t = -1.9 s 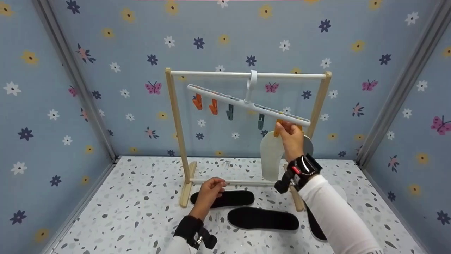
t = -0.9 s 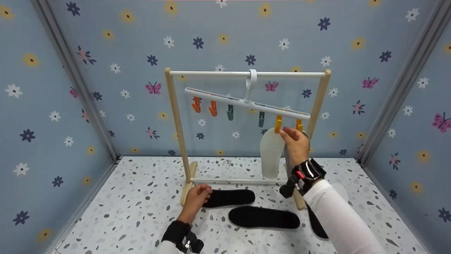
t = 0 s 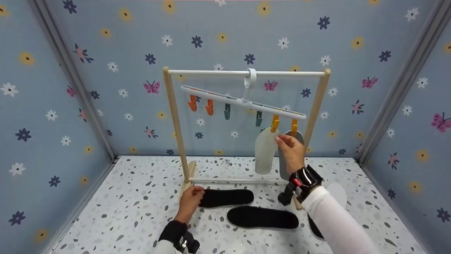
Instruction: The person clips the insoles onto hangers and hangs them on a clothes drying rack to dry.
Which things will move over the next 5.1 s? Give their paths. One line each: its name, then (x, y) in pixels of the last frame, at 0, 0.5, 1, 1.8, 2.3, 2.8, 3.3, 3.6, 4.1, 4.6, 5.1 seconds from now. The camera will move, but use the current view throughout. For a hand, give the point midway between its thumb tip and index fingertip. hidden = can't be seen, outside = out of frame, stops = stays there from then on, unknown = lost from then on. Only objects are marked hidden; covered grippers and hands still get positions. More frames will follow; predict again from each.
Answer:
black insole: (223, 198) (223, 198) (225, 197) (225, 197) (222, 196) (220, 197) (220, 195) (223, 188) (226, 180) (229, 177) (235, 173)
left hand: (199, 187) (196, 188) (197, 189) (197, 189) (194, 192) (193, 200) (195, 196) (198, 184) (203, 169) (211, 162) (222, 157)
right hand: (272, 134) (272, 136) (271, 139) (269, 141) (267, 142) (265, 144) (266, 142) (265, 136) (260, 128) (259, 120) (260, 114)

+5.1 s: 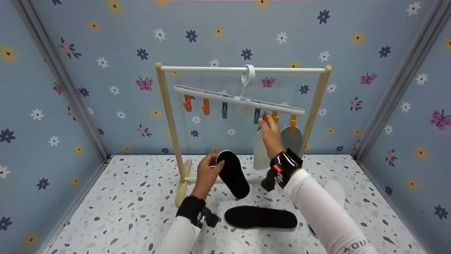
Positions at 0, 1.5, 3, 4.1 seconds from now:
black insole: (233, 174) (239, 172) (250, 162) (251, 160)
left hand: (219, 156) (234, 148) (245, 136) (245, 134)

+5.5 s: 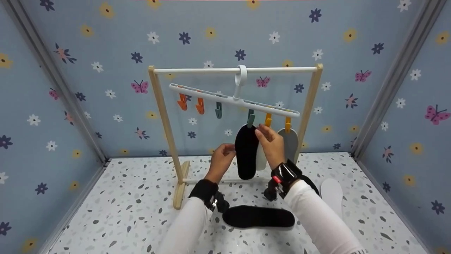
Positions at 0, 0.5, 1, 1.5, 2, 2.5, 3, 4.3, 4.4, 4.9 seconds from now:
black insole: (259, 217) (259, 217) (259, 217) (257, 218) (257, 217) (258, 219) (252, 211) (243, 206) (243, 202) (237, 192)
left hand: (231, 145) (221, 155) (213, 153) (207, 136) (211, 118) (211, 110) (210, 101) (214, 103) (214, 104) (216, 106)
right hand: (253, 125) (253, 150) (255, 191) (260, 211) (260, 213) (264, 210) (260, 206) (251, 205) (250, 203) (243, 196)

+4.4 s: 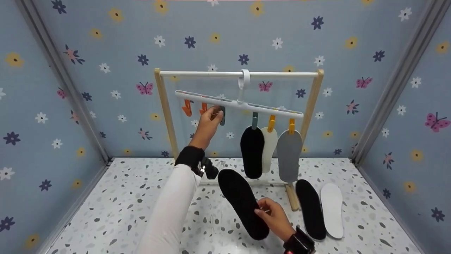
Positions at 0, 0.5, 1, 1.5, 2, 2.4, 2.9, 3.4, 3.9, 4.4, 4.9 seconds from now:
black insole: (243, 203) (238, 193) (238, 188) (236, 184) (235, 179) (236, 174) (235, 170) (232, 168) (232, 166) (231, 165) (225, 152)
right hand: (250, 205) (243, 198) (242, 193) (240, 190) (240, 186) (239, 181) (238, 177) (235, 176) (236, 174) (235, 173) (242, 182)

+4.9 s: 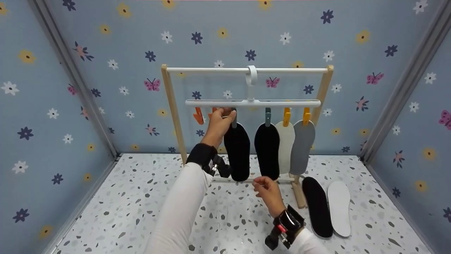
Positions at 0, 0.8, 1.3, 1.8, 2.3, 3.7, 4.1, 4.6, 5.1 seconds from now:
white clip hanger: (252, 103) (243, 101) stops
left hand: (230, 108) (226, 109) (225, 115) (217, 122) (206, 117) (203, 102) stops
right hand: (248, 179) (246, 198) (250, 199) (255, 200) (261, 203) (314, 197) stops

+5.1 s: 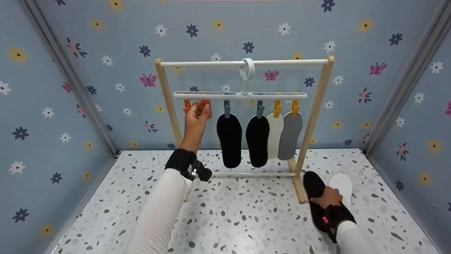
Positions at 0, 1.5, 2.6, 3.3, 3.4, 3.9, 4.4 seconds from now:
black insole: (316, 200) (315, 201) (281, 201) (244, 191) (241, 187) (233, 178) (226, 172)
right hand: (313, 193) (315, 188) (281, 188) (245, 181) (243, 177) (235, 168) (229, 163)

